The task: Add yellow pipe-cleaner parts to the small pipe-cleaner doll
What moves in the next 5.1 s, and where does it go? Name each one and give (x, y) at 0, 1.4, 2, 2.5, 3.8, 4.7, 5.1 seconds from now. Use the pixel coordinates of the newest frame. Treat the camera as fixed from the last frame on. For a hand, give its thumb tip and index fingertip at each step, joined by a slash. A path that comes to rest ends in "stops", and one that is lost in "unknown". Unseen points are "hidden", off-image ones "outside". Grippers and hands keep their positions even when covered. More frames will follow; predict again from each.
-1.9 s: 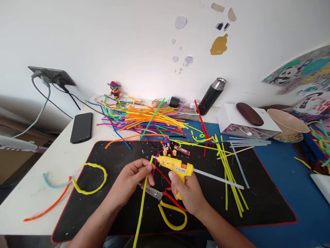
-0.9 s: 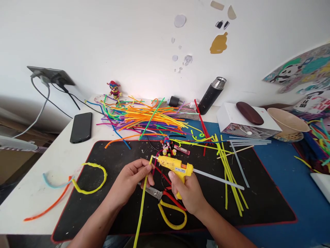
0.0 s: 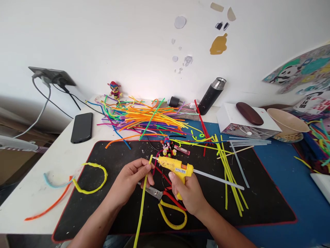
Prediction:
yellow hot glue gun: (177, 167) (176, 170) (176, 170) (177, 168) (162, 173) (111, 171) (120, 179)
yellow pipe cleaner: (142, 202) (143, 202) (142, 201) (143, 202) (51, 192) (120, 184) (141, 182)
left hand: (153, 164)/(151, 172) (154, 164)/(152, 173) (153, 163)/(151, 172) (154, 165)/(151, 174) (58, 149)/(52, 149) unknown
right hand: (170, 171)/(177, 192) (168, 174)/(176, 194) (168, 174)/(175, 193) (170, 173)/(176, 192) (156, 178)/(156, 185) (109, 182)/(121, 171) (144, 169)/(144, 171)

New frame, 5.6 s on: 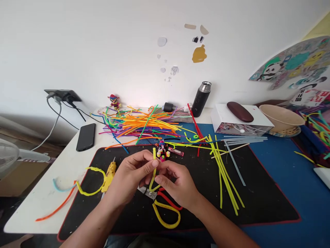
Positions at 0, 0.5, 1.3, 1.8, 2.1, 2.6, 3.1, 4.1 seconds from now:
yellow pipe cleaner: (153, 180) (166, 178) (183, 189) (182, 192) (182, 192) (180, 193) (184, 191) (183, 178)
small pink pipe-cleaner doll with yellow hands: (162, 151) (162, 151) (162, 151) (162, 151) (159, 152) (154, 147) (156, 144) (162, 148)
left hand: (158, 160)/(153, 167) (167, 160)/(164, 163) (161, 156)/(157, 153) (161, 152)/(158, 155) (161, 148)/(157, 154) (153, 143)/(153, 144) (153, 144)/(150, 143) (161, 150)/(156, 150)
right hand: (153, 178)/(154, 174) (162, 170)/(164, 178) (176, 170)/(178, 181) (175, 172)/(177, 183) (175, 173)/(176, 184) (173, 175)/(175, 187) (177, 169)/(178, 180) (176, 153)/(176, 162)

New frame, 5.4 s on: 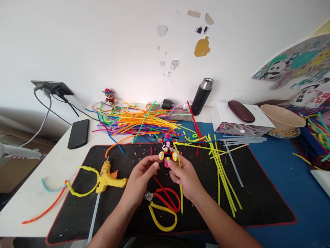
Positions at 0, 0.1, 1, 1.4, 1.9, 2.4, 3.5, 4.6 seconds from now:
yellow pipe cleaner: (181, 180) (181, 181) (179, 180) (172, 183) (171, 184) (172, 185) (170, 190) (169, 195)
small pink pipe-cleaner doll with yellow hands: (168, 151) (167, 152) (144, 147) (142, 147) (141, 147) (143, 147) (145, 148) (148, 150)
left hand: (159, 161)/(159, 157) (163, 164)/(163, 159) (147, 152)/(147, 151) (146, 152)/(146, 150) (146, 153)/(145, 152) (147, 152)/(147, 150) (150, 153)/(148, 151) (151, 155)/(150, 156)
right hand: (167, 159)/(168, 162) (166, 161)/(167, 163) (174, 159)/(162, 170) (161, 171)/(153, 183) (160, 170)/(154, 176) (159, 170)/(154, 175) (156, 167)/(153, 176) (153, 174)/(151, 177)

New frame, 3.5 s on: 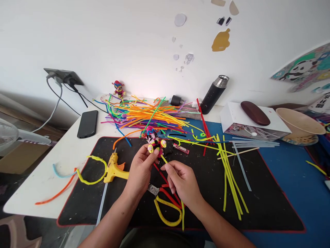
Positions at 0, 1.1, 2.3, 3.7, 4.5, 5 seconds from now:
yellow pipe cleaner: (178, 187) (177, 192) stops
small pink pipe-cleaner doll with yellow hands: (155, 143) (158, 145) (163, 147) (160, 145) (158, 147) (158, 148)
left hand: (159, 149)/(157, 146) (161, 151)/(159, 152) (167, 157)/(163, 155) (163, 152)/(161, 151) (163, 154)/(161, 150) (164, 159)/(161, 150)
right hand: (165, 163)/(161, 172) (162, 169)/(158, 172) (168, 161)/(164, 167) (166, 164)/(163, 170) stops

